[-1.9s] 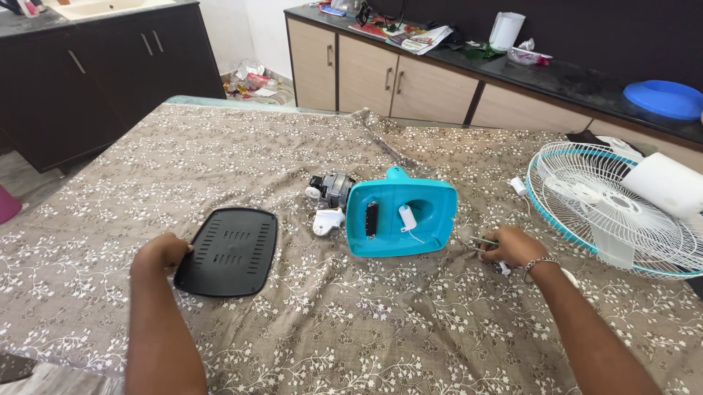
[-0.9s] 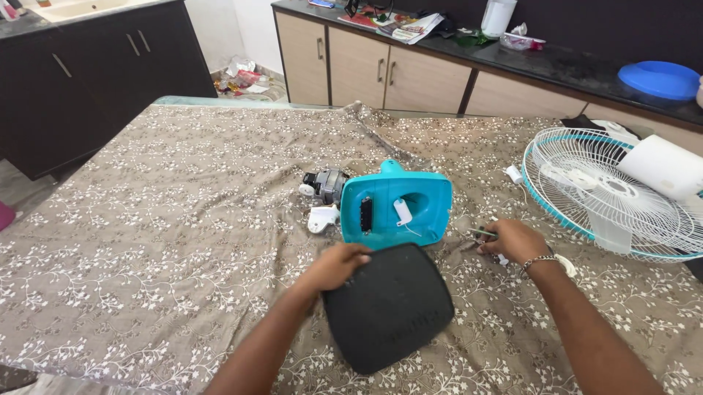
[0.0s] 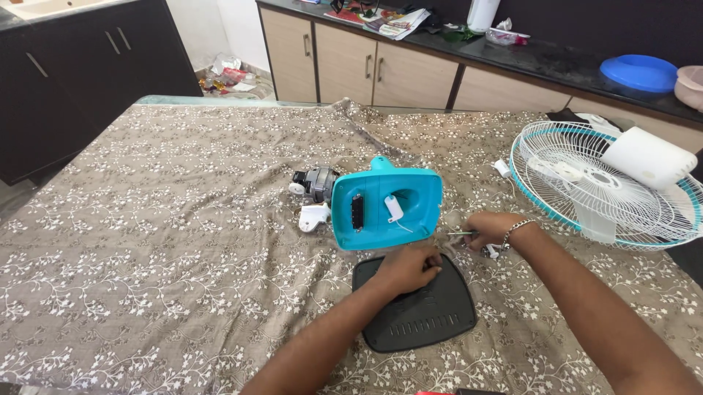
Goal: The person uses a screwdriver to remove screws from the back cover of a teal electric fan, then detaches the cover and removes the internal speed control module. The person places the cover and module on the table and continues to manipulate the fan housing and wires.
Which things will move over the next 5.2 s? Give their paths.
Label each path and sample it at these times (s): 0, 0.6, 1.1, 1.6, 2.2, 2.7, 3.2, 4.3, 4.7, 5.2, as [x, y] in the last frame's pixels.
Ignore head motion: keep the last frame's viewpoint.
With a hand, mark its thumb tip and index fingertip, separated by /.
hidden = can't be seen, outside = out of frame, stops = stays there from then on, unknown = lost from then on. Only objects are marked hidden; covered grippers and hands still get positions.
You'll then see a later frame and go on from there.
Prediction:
black vented fan base cover: [417, 304] [417, 303] [417, 303] [419, 303] [418, 304] [417, 303] [416, 303] [406, 301] [360, 303] [235, 293]
green-handled screwdriver: [464, 233] [464, 239] [444, 248] [479, 231] [469, 236] [466, 238] [454, 252] [461, 263] [441, 260] [437, 255]
left hand: [437, 271]/[435, 262] [435, 270]/[434, 263] [437, 272]/[436, 264] [440, 272]/[433, 258] [440, 273]/[450, 263] [437, 269]/[440, 255] [401, 277]/[389, 274] [355, 287]/[345, 276] [306, 291]/[303, 283] [177, 307]/[177, 304]
right hand: [474, 251]/[472, 244] [471, 250]/[469, 246] [446, 261]/[448, 256] [472, 247]/[470, 238] [466, 250]/[464, 242] [463, 247]/[467, 244] [449, 261]/[452, 254] [450, 273]/[454, 279] [427, 268]/[438, 277] [421, 265]/[432, 269]

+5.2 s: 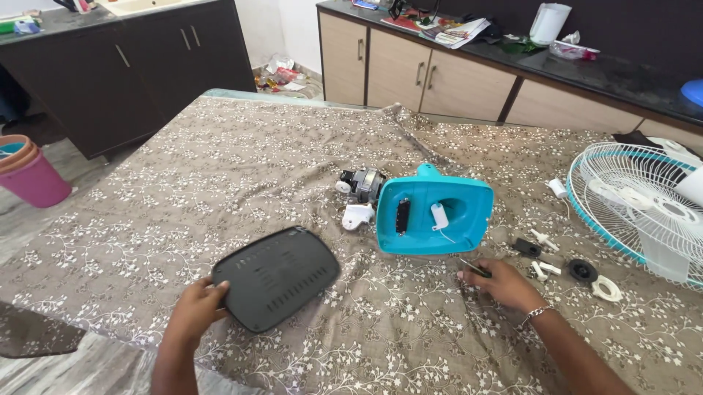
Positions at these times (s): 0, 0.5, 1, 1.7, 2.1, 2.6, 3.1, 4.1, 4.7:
black vented fan base cover: [275, 279] [249, 264] stops
teal fan base housing: [434, 214] [434, 214] [434, 214] [446, 225] [441, 222] stops
green-handled screwdriver: [477, 268] [494, 264] [485, 232] [525, 236] [448, 206] [443, 214] [423, 240] [418, 234] [413, 224]
left hand: [224, 283]/[223, 281] [214, 285]/[188, 285] [355, 210]/[344, 194] [406, 214]/[406, 203] [417, 220]/[408, 205] [410, 217]/[404, 203] stops
right hand: [459, 275]/[470, 281] [484, 265]/[485, 268] [470, 238]/[485, 233] [541, 211]/[533, 211] [444, 216]/[449, 183] [435, 217]/[437, 208] [411, 235]/[415, 229] [406, 235]/[417, 226] [411, 233]/[409, 223]

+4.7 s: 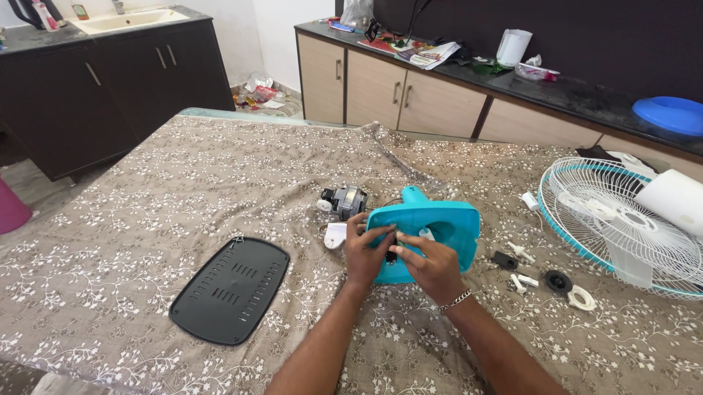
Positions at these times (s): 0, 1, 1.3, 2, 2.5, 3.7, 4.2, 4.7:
green-handled screwdriver: [399, 246] [397, 251] [398, 249] [396, 247] [397, 250] [395, 242] [394, 241] [423, 238]
right hand: [397, 255]/[395, 245] [390, 271]/[384, 266] [395, 264]/[393, 259] [393, 270]/[389, 266] [392, 271]/[385, 269] [393, 270]/[387, 266] [394, 264]/[392, 257] [413, 241]/[412, 229]

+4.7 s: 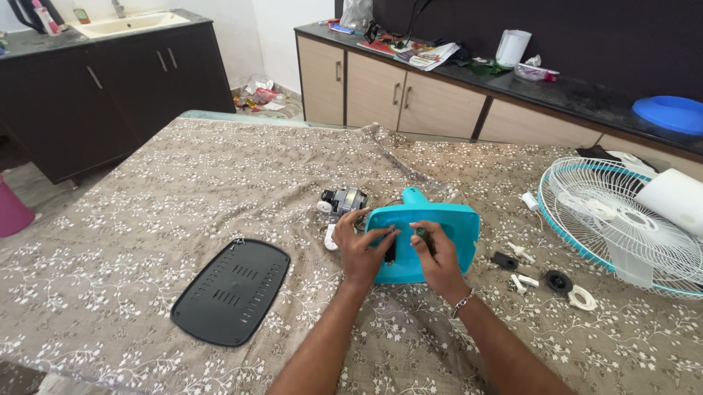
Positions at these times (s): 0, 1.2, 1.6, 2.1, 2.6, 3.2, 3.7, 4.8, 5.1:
teal fan base housing: [422, 241] [424, 239] [424, 239] [424, 239] [424, 239] [424, 239] [429, 236] [426, 226] [429, 227]
green-handled screwdriver: [423, 236] [423, 266] [442, 264] [435, 263] [434, 259] [423, 259] [407, 289] [407, 281] [408, 282]
left hand: [396, 235]/[389, 231] [287, 255]/[282, 253] [353, 250]/[335, 227] [323, 255]/[304, 239] [291, 261]/[287, 256] [373, 249]/[352, 236] [403, 248]/[392, 238] [399, 241]/[387, 230] [402, 243]/[390, 231]
right hand: [413, 239]/[411, 226] [409, 269]/[410, 253] [455, 243]/[441, 250] [426, 264]/[421, 268] [426, 263]/[421, 267] [428, 261]/[419, 249] [413, 282]/[398, 277] [411, 269]/[391, 266] [410, 267]/[392, 267]

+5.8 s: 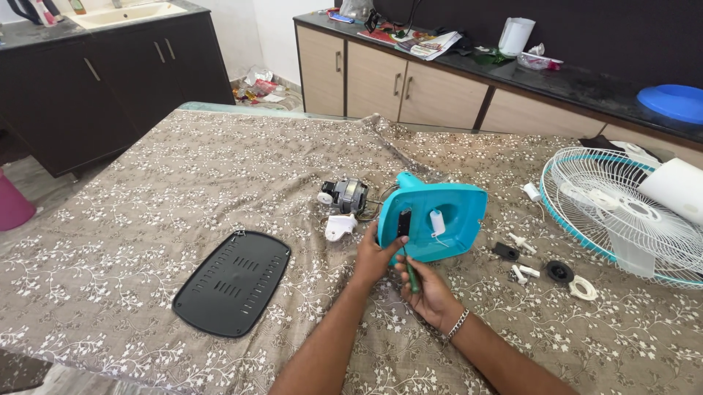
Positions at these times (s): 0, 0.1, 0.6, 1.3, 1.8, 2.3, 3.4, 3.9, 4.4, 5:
green-handled screwdriver: [411, 272] [413, 273] [420, 274] [431, 280] [429, 261] [427, 259] [405, 285] [406, 283] [407, 283] [413, 279]
right hand: [412, 259]/[398, 259] [412, 258]/[400, 260] [414, 256]/[401, 257] [417, 257]/[408, 261] [419, 254]/[413, 256] [420, 259]/[428, 252] [404, 262]/[392, 268] [405, 260]/[395, 265] [404, 259]/[394, 265] [410, 256]/[403, 262]

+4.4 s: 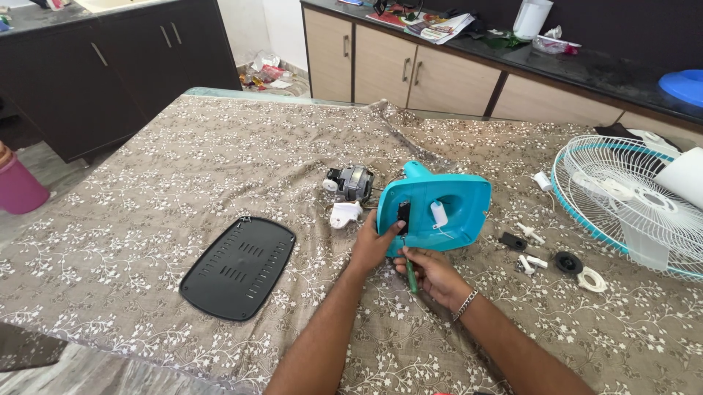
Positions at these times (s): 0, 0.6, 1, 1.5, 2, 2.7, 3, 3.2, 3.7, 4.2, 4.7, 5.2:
green-handled screwdriver: [411, 271] [417, 267] [406, 270] [407, 272] [412, 271] [413, 269] [413, 270] [413, 274] [414, 250] stops
right hand: [408, 248]/[399, 254] [414, 245]/[407, 250] [404, 251]/[407, 248] [408, 250]/[399, 249] [408, 249]/[401, 248] [409, 247]/[401, 248] [406, 249]/[411, 244] [401, 250]/[407, 244] [401, 247]/[413, 251] [402, 245]/[414, 248] [403, 245]/[414, 245] [402, 247]/[408, 241]

